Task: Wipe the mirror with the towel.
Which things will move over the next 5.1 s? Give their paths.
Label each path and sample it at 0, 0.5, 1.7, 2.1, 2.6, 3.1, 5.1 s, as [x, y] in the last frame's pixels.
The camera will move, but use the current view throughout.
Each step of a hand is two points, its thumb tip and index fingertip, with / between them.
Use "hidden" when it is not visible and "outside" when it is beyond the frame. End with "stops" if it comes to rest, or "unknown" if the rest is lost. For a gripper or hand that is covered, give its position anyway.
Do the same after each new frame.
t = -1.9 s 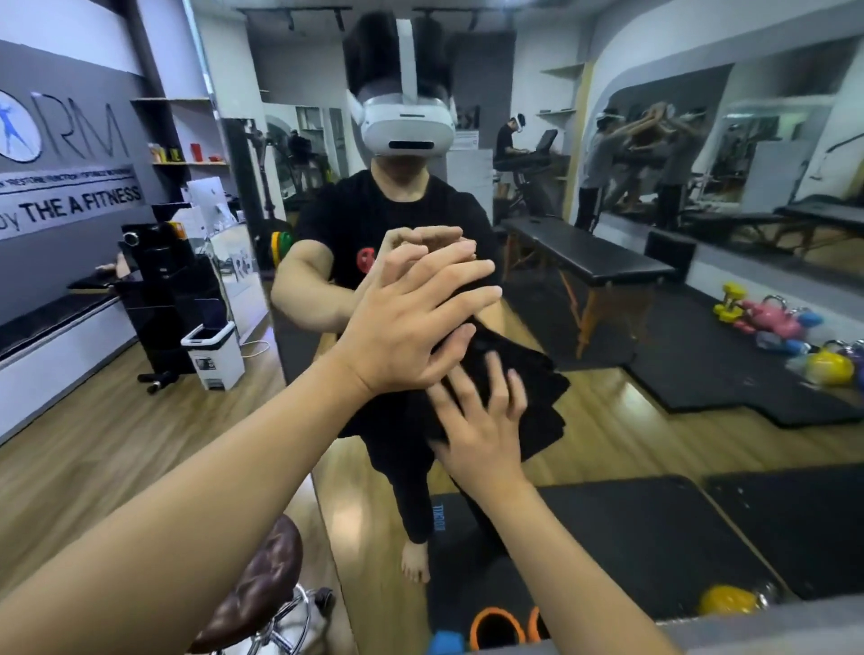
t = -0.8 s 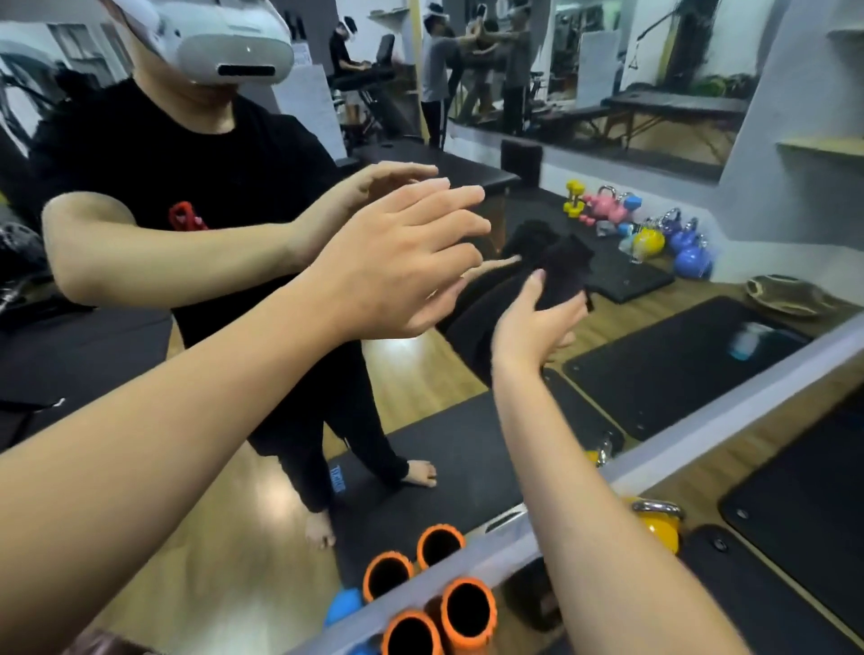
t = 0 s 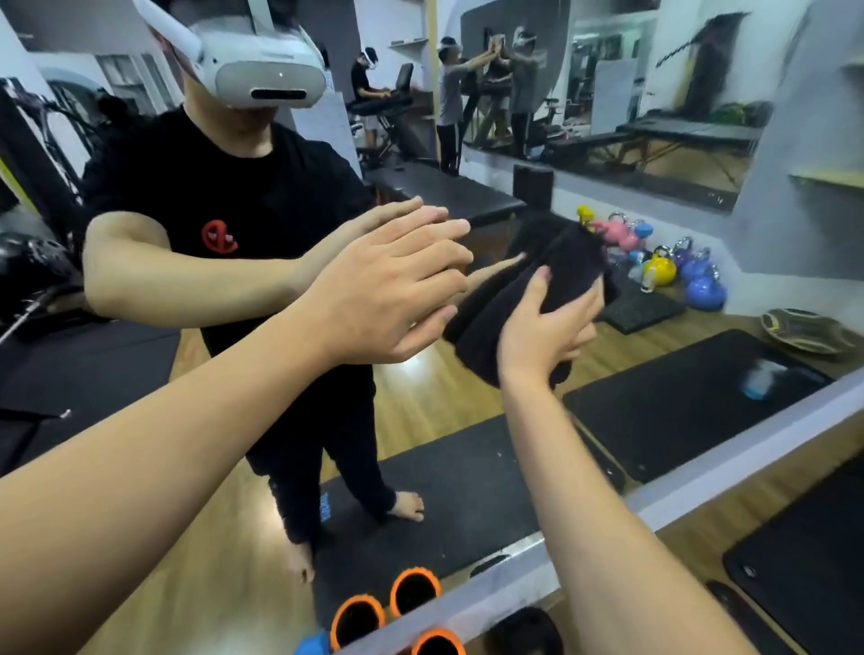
black towel: [540, 297] [560, 306] [567, 267] [587, 226] [550, 270] [719, 92] outside
left hand: [449, 293]/[447, 278] [530, 241]/[519, 221] [552, 245]/[565, 183] [552, 242]/[562, 188] [549, 234]/[575, 177] [664, 171]/[672, 129] outside
right hand: [544, 270]/[593, 267] [530, 305]/[564, 254] [522, 245]/[565, 197] [557, 203]/[589, 157] [479, 249]/[516, 189] [703, 53]/[743, 33] outside

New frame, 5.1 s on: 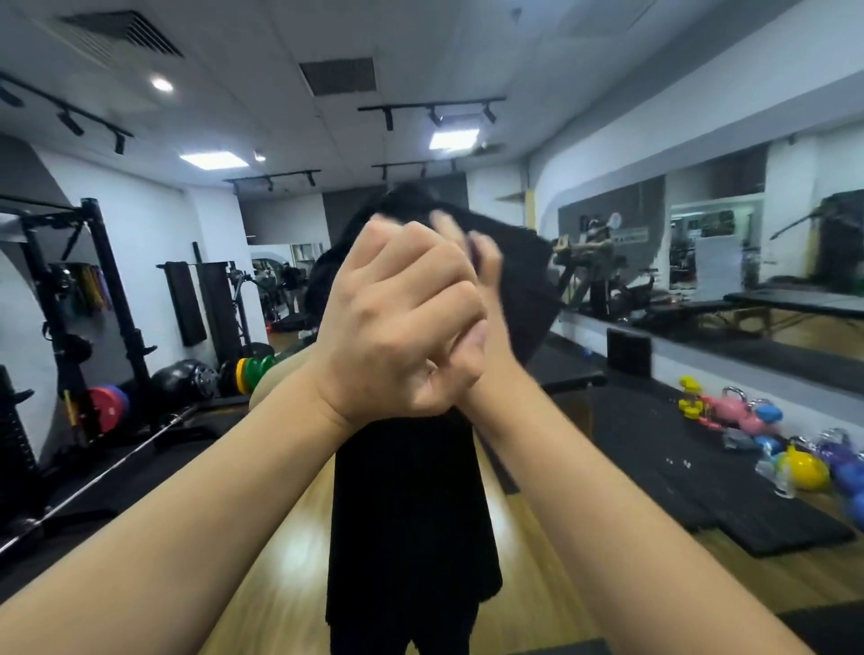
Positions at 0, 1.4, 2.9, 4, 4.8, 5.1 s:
black towel: [493, 277] [607, 407] [666, 423] [831, 393] [766, 442] outside
left hand: [470, 296]/[454, 312] [551, 382]/[546, 370] [641, 397]/[657, 344] [794, 305]/[763, 324] [789, 313]/[761, 329] [779, 305]/[733, 327]
right hand: [394, 284]/[390, 218] [526, 414]/[557, 355] [576, 418]/[599, 367] [770, 393]/[793, 343] [728, 469]/[733, 407] outside

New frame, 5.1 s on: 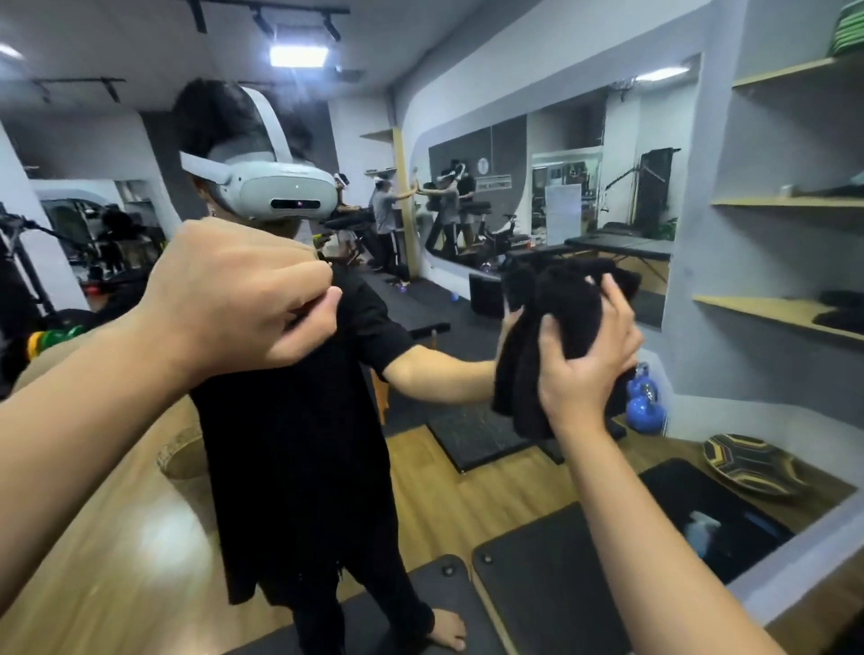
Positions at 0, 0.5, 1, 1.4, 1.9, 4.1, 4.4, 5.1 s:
black towel: [574, 338] [486, 374] [659, 278] [556, 339] [623, 222] hidden [598, 196] [683, 261]
left hand: [332, 273]/[282, 304] [606, 264]/[576, 273] [574, 263]/[544, 279] [581, 226]/[536, 260] [596, 220]/[560, 222] [657, 58]/[606, 95] [624, 128]/[573, 163] [675, 218]/[632, 232]
right hand: [549, 312]/[584, 281] [421, 398]/[440, 334] [660, 247]/[693, 232] [498, 382]/[511, 310] [573, 204]/[598, 146] unknown

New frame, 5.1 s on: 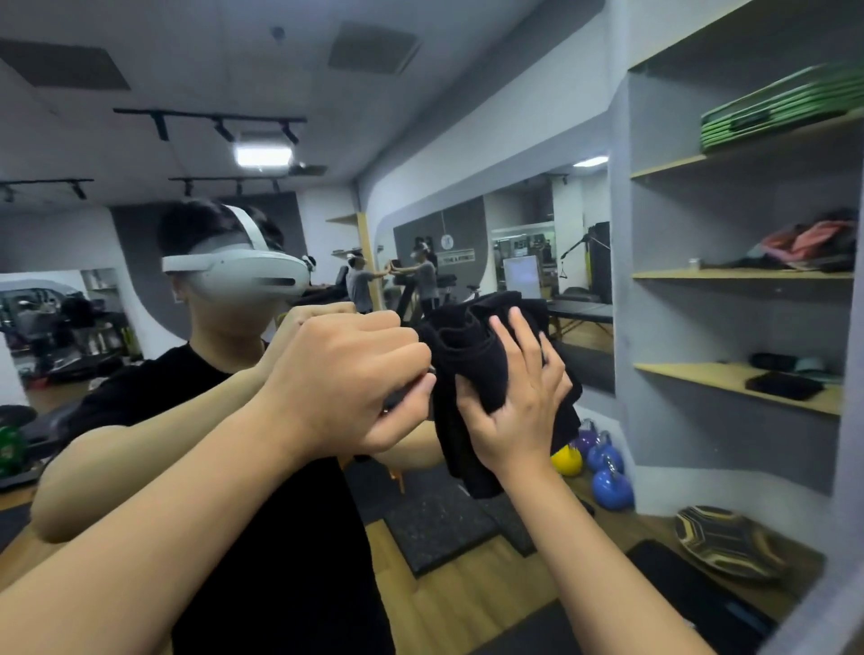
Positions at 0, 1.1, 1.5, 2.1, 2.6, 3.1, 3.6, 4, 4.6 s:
black towel: [502, 385] [553, 365] [581, 376] [570, 364] [570, 342] [605, 324] [624, 316] [567, 362] [696, 306]
left hand: [432, 363]/[393, 379] [510, 293]/[498, 299] [559, 316]/[535, 246] [565, 287]/[538, 276] [572, 295]/[568, 280] [613, 244]/[589, 253] [603, 252]/[579, 266] [607, 256]/[583, 270] [606, 270]/[579, 278]
right hand: [461, 373]/[494, 318] [519, 344]/[538, 300] unknown

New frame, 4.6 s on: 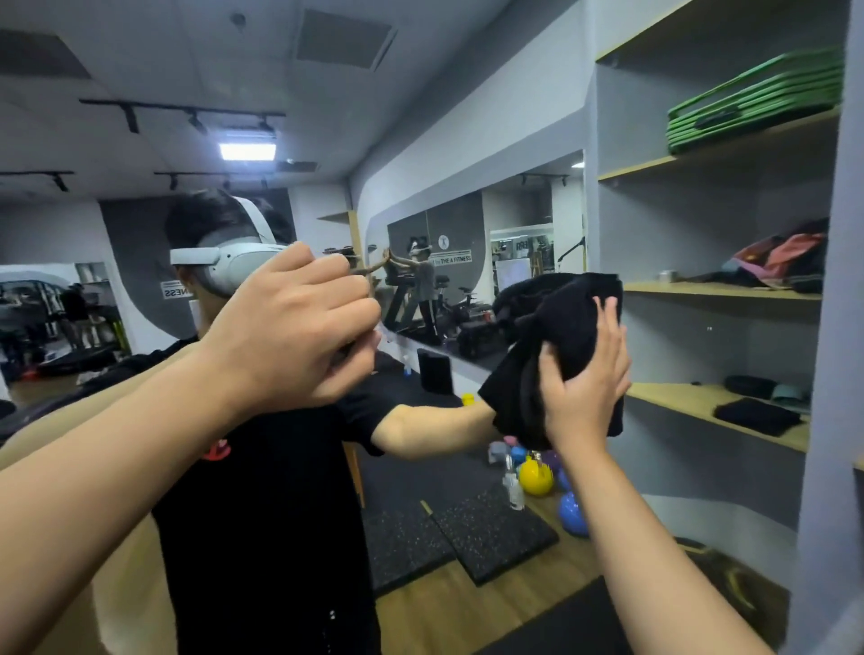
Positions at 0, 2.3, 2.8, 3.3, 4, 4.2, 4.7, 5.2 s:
black towel: [570, 354] hidden [747, 344] [673, 363] [686, 312] [711, 275] [700, 246] [740, 207]
left hand: [379, 317]/[346, 327] [571, 295]/[547, 302] [653, 314]/[634, 317] [688, 289]/[672, 291] [715, 247]/[688, 265] [730, 205]/[701, 222] [708, 166]/[680, 200] [699, 197]/[683, 219]

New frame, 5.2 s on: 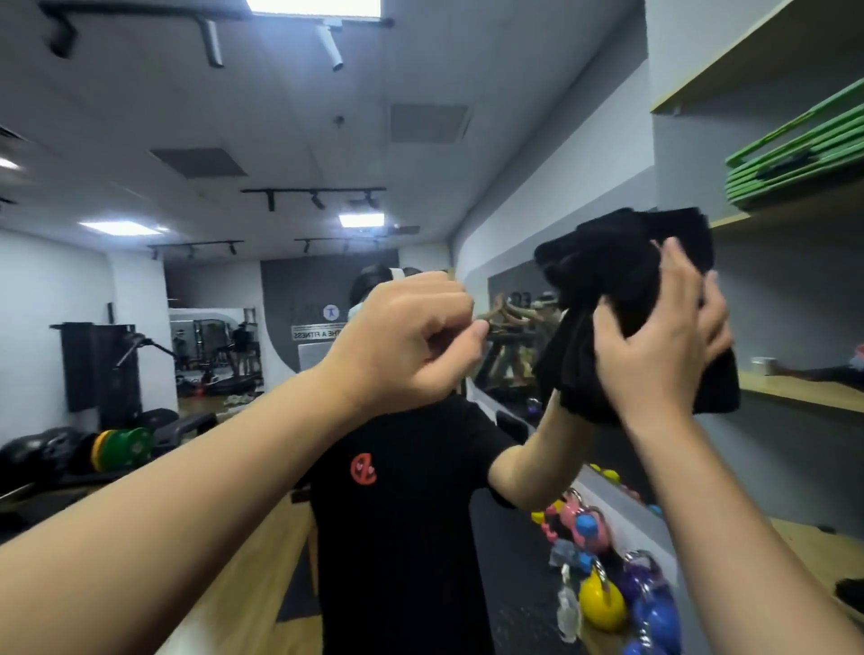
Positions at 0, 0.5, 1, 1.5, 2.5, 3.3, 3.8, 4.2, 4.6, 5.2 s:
black towel: [648, 311] [317, 304] [489, 215] [592, 256] [844, 365] [817, 453] [748, 482] [863, 393] [665, 503] outside
left hand: [475, 310]/[435, 343] [321, 214]/[280, 264] [338, 271]/[311, 293] [511, 324]/[539, 270] [777, 344]/[814, 326] [764, 316]/[759, 304] [760, 313]/[764, 306] stops
right hand: [603, 299]/[656, 243] [224, 311]/[242, 250] [442, 229]/[461, 142] [554, 263]/[600, 190] [811, 368]/[847, 307] [761, 462]/[808, 398] [699, 527]/[730, 448] [827, 383]/outside [613, 559]/[641, 484] outside

